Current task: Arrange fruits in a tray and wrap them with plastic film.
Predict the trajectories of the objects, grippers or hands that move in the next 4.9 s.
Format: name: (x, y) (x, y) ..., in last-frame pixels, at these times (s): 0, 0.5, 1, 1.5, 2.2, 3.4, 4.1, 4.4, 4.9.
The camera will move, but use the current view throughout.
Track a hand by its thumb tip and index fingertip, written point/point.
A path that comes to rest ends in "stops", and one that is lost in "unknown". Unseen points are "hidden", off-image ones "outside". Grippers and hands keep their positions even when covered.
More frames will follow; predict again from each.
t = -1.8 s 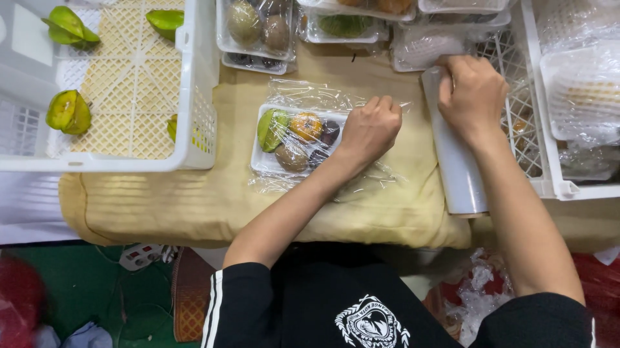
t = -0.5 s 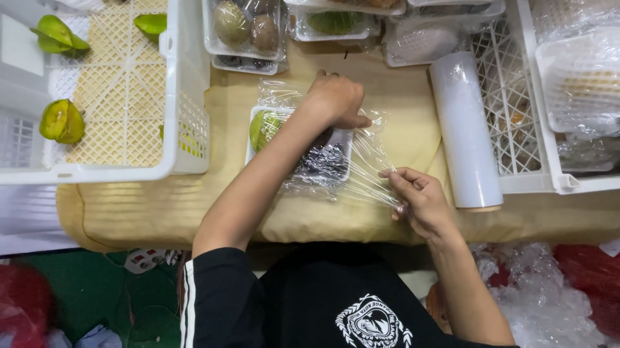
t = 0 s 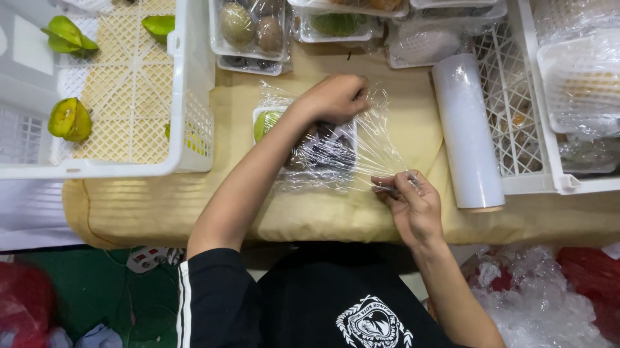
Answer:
white foam tray of mixed fruit: (305, 145) (331, 140) (349, 133) (339, 130) (329, 131) (331, 128) (330, 130) (335, 137) (333, 142)
sheet of clear plastic film: (339, 147) (345, 137) (355, 128) (347, 120) (329, 118) (330, 124) (329, 123) (334, 127) (333, 140)
left hand: (365, 104)/(358, 105) (362, 58)/(354, 62) (335, 42)/(325, 57) (319, 36)/(310, 52) (333, 72)/(334, 50) (295, 111)/(303, 98) (292, 83)/(291, 96) (304, 96)/(299, 110) (299, 116)/(310, 92)
right hand: (398, 176)/(396, 179) (407, 151)/(417, 139) (396, 127)/(399, 117) (376, 126)/(381, 109) (330, 127)/(360, 73) (336, 125)/(338, 89) (364, 123)/(364, 85) (368, 104)/(369, 118) (374, 110)/(369, 82)

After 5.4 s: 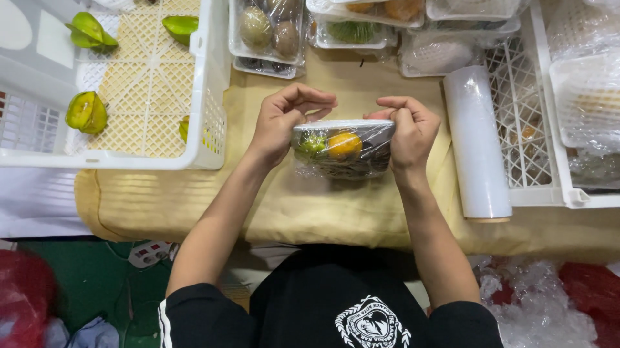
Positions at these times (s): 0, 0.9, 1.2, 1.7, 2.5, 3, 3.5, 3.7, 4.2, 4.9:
white foam tray of mixed fruit: (344, 147) (343, 153) (364, 123) (365, 124) (351, 128) (355, 140) (353, 130) (353, 132) (354, 136) (358, 138)
sheet of clear plastic film: (344, 147) (340, 153) (360, 123) (361, 120) (351, 124) (355, 135) (353, 126) (353, 128) (354, 134) (358, 138)
left hand: (308, 120)/(326, 100) (339, 85)/(332, 71) (312, 113)/(305, 107) (313, 106)/(318, 114) (312, 111)/(313, 115) (335, 116)/(335, 118) (323, 103)/(318, 111) (323, 107)/(318, 115) (315, 115)/(338, 112) (356, 132)/(358, 119)
right hand: (392, 116)/(377, 101) (346, 135)/(349, 127) (398, 103)/(395, 102) (405, 113)/(393, 109) (404, 115)/(443, 85) (380, 105)/(382, 112) (395, 103)/(394, 107) (395, 104)/(392, 104) (392, 117)/(390, 110) (395, 122)/(390, 103)

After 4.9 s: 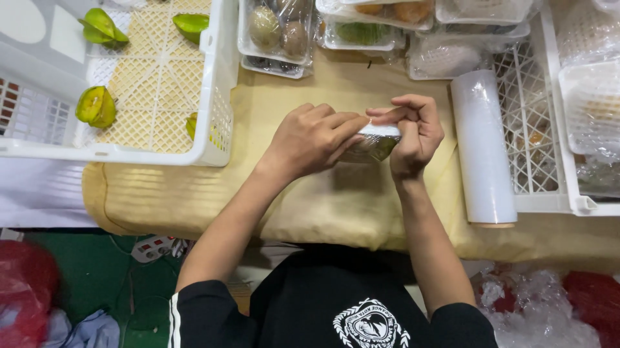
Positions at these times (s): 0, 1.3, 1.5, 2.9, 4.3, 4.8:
white foam tray of mixed fruit: (362, 139) (352, 116) (352, 112) (361, 95) (359, 86) (359, 84)
sheet of clear plastic film: (362, 139) (352, 114) (352, 112) (361, 98) (359, 90) (359, 88)
left hand: (360, 133)/(363, 120) (314, 100)/(315, 108) (316, 95)/(321, 106) (341, 114)/(311, 78) (335, 123)/(311, 77) (327, 118)/(311, 78)
right hand: (400, 123)/(395, 105) (395, 95)/(395, 89) (402, 98)/(401, 89) (402, 116)/(411, 79) (397, 111)/(412, 79) (396, 110)/(410, 79)

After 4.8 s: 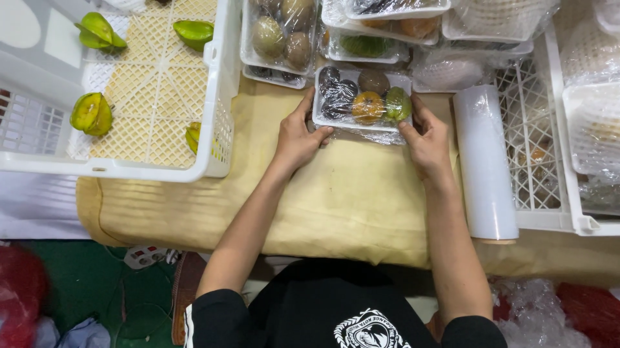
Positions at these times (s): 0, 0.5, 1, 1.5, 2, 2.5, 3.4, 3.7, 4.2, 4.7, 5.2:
yellow-green star fruit: (193, 137) (193, 137) (193, 137) (193, 137) (193, 137) (193, 137) (175, 93) (174, 74) (170, 76) (161, 70) (156, 71)
left hand: (329, 130)/(314, 89) (327, 124)/(312, 84) (323, 123)/(312, 90) (320, 125)/(311, 92) (314, 201)/(323, 154) (159, 108)/(165, 71) (148, 92)/(158, 79) (155, 84)/(154, 61) (151, 85)/(135, 74) (146, 70)/(133, 70) (150, 63)/(119, 57)
right hand: (398, 124)/(413, 93) (398, 122)/(413, 91) (400, 124)/(410, 92) (400, 123)/(412, 92) (407, 126)/(412, 100) (355, 138)/(348, 127) (350, 137)/(341, 130) (337, 138)/(328, 132) (225, 125)/(204, 117) (170, 69)/(146, 56) (158, 9)/(164, 12)

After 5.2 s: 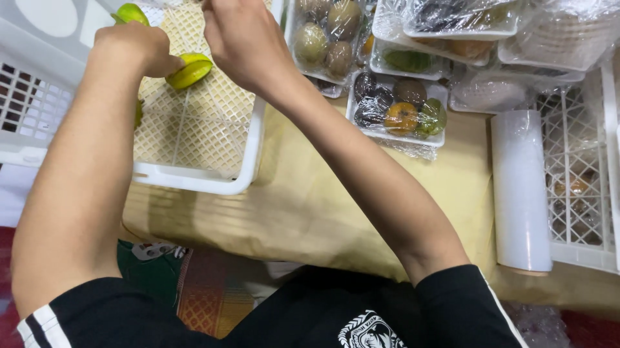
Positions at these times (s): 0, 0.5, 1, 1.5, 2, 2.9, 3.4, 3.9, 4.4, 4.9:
yellow-green star fruit: (189, 71) (186, 74) (183, 78) (181, 82) (181, 82) (183, 89) (190, 101) stops
yellow-green star fruit with brown edges: (139, 112) (139, 112) (139, 112) (139, 112) (139, 112) (139, 112) (139, 112) (139, 112) (111, 110) (113, 109)
left hand: (184, 62)/(152, 53) (223, 56)/(217, 31) (226, 57)/(220, 37) (220, 62)/(214, 47) (221, 65)/(214, 55) (174, 79)/(198, 73) (199, 87)/(195, 71) (140, 89)/(134, 52) (143, 109)/(131, 73) (144, 112)/(130, 77)
right hand: (209, 14)/(215, 17) (213, 31)/(208, 15) (211, 30)/(221, 31) (212, 29)/(220, 28) (211, 35)/(218, 23) (204, 33)/(201, 12) (206, 36)/(195, 12) (196, 56)/(199, 30) stops

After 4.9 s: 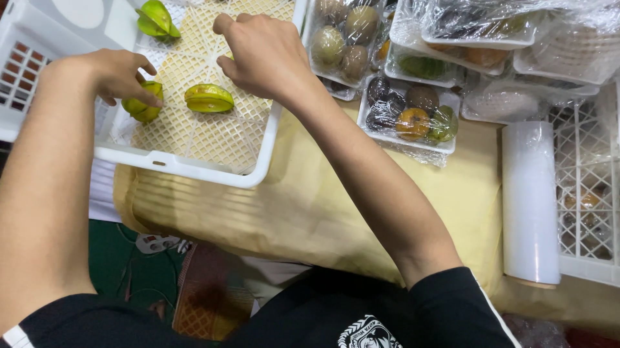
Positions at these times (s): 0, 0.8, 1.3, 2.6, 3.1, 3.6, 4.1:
yellow-green star fruit with brown edges: (143, 102) (156, 105) (159, 93) (159, 93) (159, 93) (173, 108) (215, 140)
green ridged star fruit: (157, 20) (157, 20) (157, 20) (191, 72) (244, 143) (249, 146) (249, 146)
left hand: (165, 107)/(153, 73) (172, 103)/(178, 76) (143, 39)/(122, 15) (178, 61)/(215, 66) (241, 149)/(252, 127) (164, 121)/(169, 105) (207, 103)/(198, 102)
right hand: (223, 59)/(225, 31) (224, 61)/(225, 34) (255, 28)/(236, 9) (238, 17)/(248, 23) (236, 29)/(225, 11) (230, 32)/(228, 15) (230, 35)/(227, 16)

